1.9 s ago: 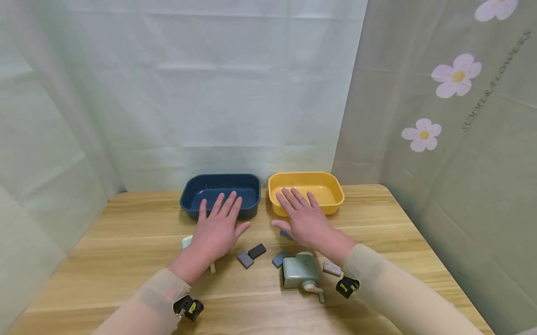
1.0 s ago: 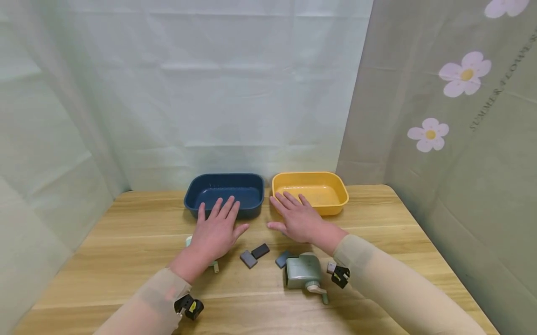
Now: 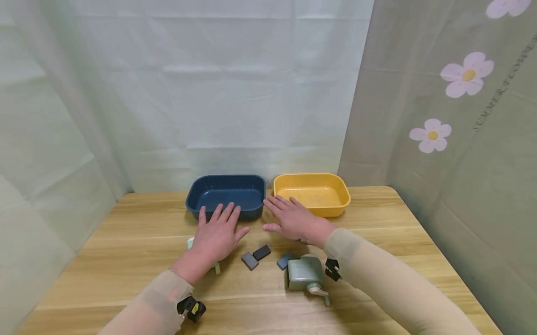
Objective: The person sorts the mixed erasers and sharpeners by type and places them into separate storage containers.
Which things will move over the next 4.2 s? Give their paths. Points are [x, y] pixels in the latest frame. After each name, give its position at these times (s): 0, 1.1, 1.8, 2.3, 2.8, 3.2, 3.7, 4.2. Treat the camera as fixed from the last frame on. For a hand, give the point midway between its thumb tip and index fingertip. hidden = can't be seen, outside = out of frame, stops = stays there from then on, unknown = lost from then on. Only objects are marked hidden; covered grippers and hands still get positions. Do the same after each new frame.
dark blue plastic bin: [227, 196] [234, 197] [240, 197] [245, 198] stops
yellow plastic bin: [312, 195] [312, 195] [321, 195] stops
right hand: [254, 214] [259, 215] [269, 216] [271, 218] unknown

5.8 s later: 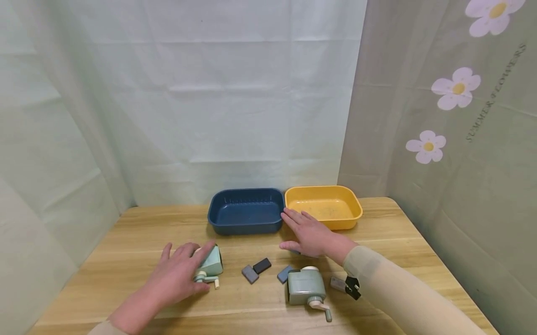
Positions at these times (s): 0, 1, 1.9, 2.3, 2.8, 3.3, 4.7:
mint green crank pencil sharpener: [209, 262] [214, 255] [225, 235] [232, 226] [239, 214] [245, 205] [256, 199]
left hand: [204, 267] [208, 256] [220, 235] [224, 225] [231, 214] [237, 205] [248, 200]

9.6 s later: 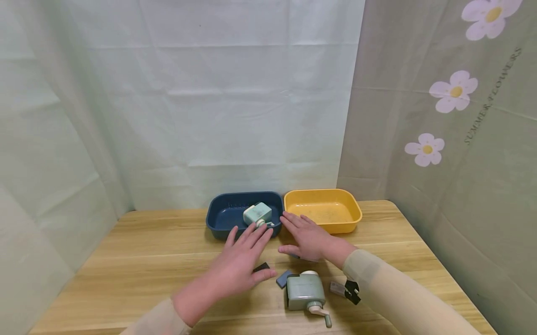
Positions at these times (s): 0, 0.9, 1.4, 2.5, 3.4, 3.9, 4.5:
gray-green crank pencil sharpener: [305, 292] [305, 292] [305, 292] [307, 290] [306, 294] [298, 285] [276, 259]
left hand: [265, 251] [285, 281] unknown

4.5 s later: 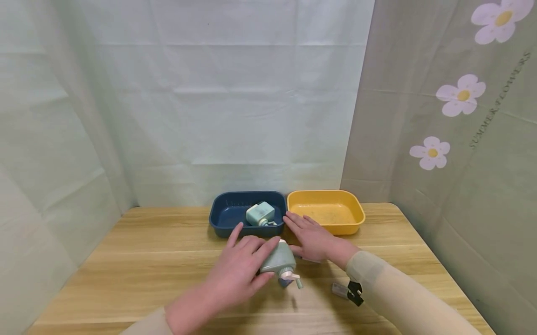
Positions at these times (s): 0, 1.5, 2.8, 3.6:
gray-green crank pencil sharpener: [279, 259] [243, 206] [237, 189] [230, 189]
left hand: [268, 258] [232, 206] [227, 189] [219, 187]

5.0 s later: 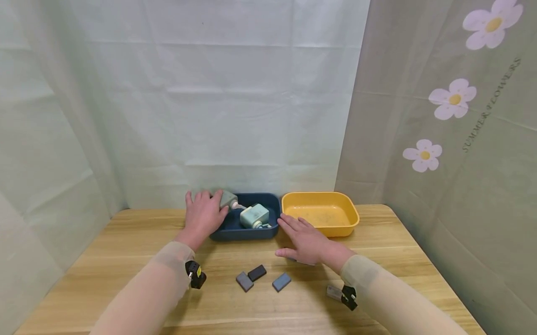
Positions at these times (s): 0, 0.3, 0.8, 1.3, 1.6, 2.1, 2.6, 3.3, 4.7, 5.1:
gray-green crank pencil sharpener: [226, 200] [226, 201] [228, 212] [219, 216] stops
left hand: [214, 200] [214, 200] [217, 202] [219, 199] [218, 200] [220, 203] [228, 205] [247, 208] [278, 218] [279, 219]

